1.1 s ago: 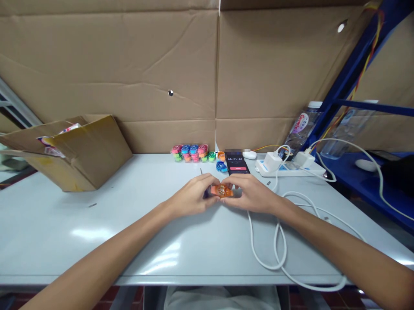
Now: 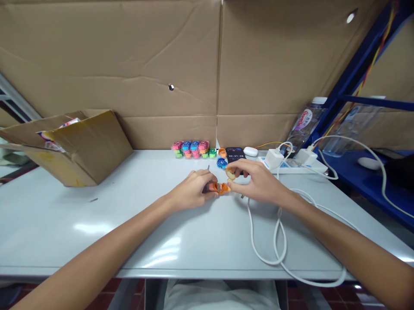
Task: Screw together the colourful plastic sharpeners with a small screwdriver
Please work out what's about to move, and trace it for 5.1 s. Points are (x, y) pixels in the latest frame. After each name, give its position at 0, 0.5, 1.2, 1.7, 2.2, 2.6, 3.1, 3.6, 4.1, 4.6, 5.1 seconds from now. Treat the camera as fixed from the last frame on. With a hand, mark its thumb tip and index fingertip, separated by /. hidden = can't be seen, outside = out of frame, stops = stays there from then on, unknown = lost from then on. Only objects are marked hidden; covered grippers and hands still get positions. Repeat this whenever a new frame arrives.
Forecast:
small screwdriver with purple and red handle: (201, 180) (201, 180) (201, 180) (201, 180) (201, 177) (215, 176) (234, 172) (229, 174) (225, 178) (224, 180) (223, 182)
orange plastic sharpener: (220, 189) (218, 189) (218, 189) (219, 191) (216, 191) (216, 191) (222, 197) (225, 202) stops
translucent yellow sharpener cover: (184, 189) (186, 189) (222, 180) stops
left hand: (218, 195)/(217, 188) (185, 194)/(188, 189) (218, 179)/(219, 183) (216, 196)/(220, 193) (199, 180)/(204, 179) (218, 161)/(225, 176) (218, 202)/(221, 199) (228, 192)/(227, 196) (227, 194)/(225, 199) stops
right hand: (232, 183)/(227, 174) (232, 179)/(230, 177) (225, 178)/(222, 175) (234, 174)/(229, 172) (225, 191)/(216, 185) (228, 177)/(221, 179) (228, 182)/(233, 145) (226, 185)/(225, 157) (224, 187)/(222, 160) (225, 186)/(223, 161) (226, 187)/(222, 165)

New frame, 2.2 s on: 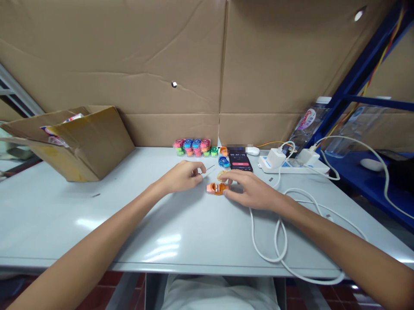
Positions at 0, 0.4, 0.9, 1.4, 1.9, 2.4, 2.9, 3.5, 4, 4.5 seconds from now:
small screwdriver with purple and red handle: (202, 174) (219, 173) (238, 168) (232, 170) (229, 173) stops
orange plastic sharpener: (217, 189) (218, 189) (223, 195) (226, 199) stops
left hand: (200, 177)/(205, 176) (220, 159)/(227, 173) (219, 199)/(222, 197) (229, 190)/(228, 194) stops
right hand: (226, 189)/(217, 183) (230, 175)/(223, 177) (229, 180)/(235, 143) (227, 182)/(226, 155) (226, 184)/(224, 158) (226, 184)/(225, 159) (227, 185)/(224, 163) (228, 184)/(224, 166) stops

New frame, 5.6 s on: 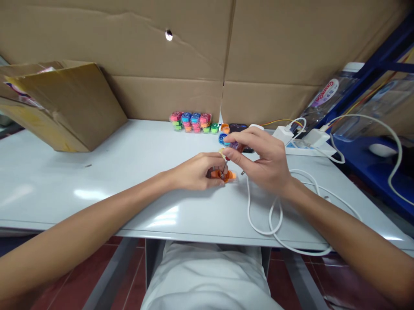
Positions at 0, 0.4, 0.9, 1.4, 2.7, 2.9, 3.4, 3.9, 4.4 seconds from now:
small screwdriver with purple and red handle: (229, 155) (232, 152) (228, 150) (230, 152) (224, 150) stops
left hand: (224, 183)/(222, 179) (224, 182)/(224, 177) (227, 168)/(229, 175) (226, 170)/(226, 172) (225, 169)/(223, 176) (227, 170)/(222, 175) (219, 169)/(222, 175) (224, 171)/(223, 176) (224, 171)/(225, 176)
right hand: (228, 150)/(224, 146) (238, 150)/(223, 141) (227, 162)/(221, 126) (228, 185)/(224, 176) (214, 146)/(225, 151) (220, 145)/(220, 153) (219, 147)/(217, 147) (219, 148)/(221, 152) (220, 146)/(222, 152)

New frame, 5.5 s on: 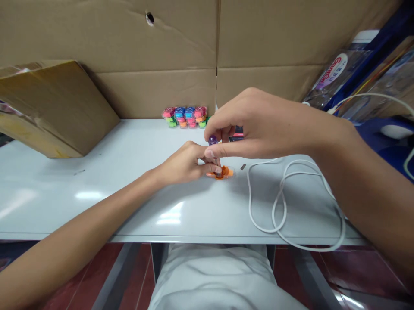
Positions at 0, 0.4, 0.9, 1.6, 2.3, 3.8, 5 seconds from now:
orange plastic sharpener: (221, 173) (221, 172) (221, 172) (222, 175) (220, 175) (214, 180) (214, 180)
left hand: (219, 168)/(219, 173) (223, 170)/(220, 172) (218, 169)/(222, 171) (215, 173)/(226, 175) (224, 160)/(222, 160) (221, 172)/(219, 165) (214, 171)/(218, 163)
right hand: (211, 151)/(218, 153) (211, 151)/(219, 155) (216, 150)/(222, 157) (219, 143)/(216, 148) (222, 148)/(216, 154) (215, 147)/(212, 152) (214, 150)/(209, 159)

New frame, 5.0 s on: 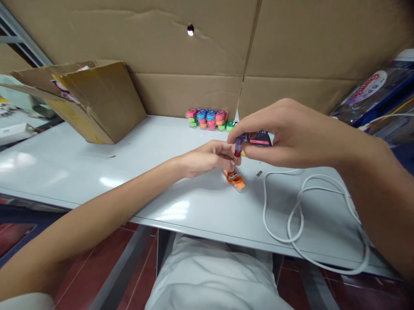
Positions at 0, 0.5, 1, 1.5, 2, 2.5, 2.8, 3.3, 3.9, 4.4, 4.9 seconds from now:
small screwdriver with purple and red handle: (238, 149) (237, 147) (237, 151) (235, 149) (240, 150) (243, 149) (245, 149) (247, 148) (251, 145) stops
left hand: (235, 171)/(240, 164) (244, 165)/(238, 163) (238, 168)/(240, 169) (236, 166)/(238, 167) (238, 166)/(239, 172) (237, 173)/(238, 176) (226, 176)/(240, 181) (250, 166)/(241, 176) (258, 158)/(245, 172) (254, 168)/(245, 174) (250, 169)/(243, 175)
right hand: (243, 150)/(235, 159) (243, 160)/(244, 153) (243, 186)/(238, 185) (235, 166)/(238, 166) (241, 131)/(235, 133) (248, 146)/(241, 150) (253, 149)/(241, 156) (255, 148)/(245, 158) (249, 144)/(245, 149) (254, 147)/(252, 149) (252, 147)/(244, 146)

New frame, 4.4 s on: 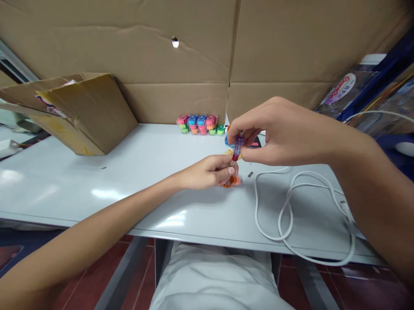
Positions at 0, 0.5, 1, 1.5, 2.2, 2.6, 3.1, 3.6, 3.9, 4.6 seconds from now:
right hand: (238, 152)/(237, 154) (237, 152)/(230, 151) (237, 151)/(227, 148) (235, 146)/(225, 142) (242, 150)/(226, 149) (239, 148)/(226, 150) (238, 144)/(228, 148) (241, 148)/(227, 145) (238, 145)/(228, 145) (240, 147)/(229, 149)

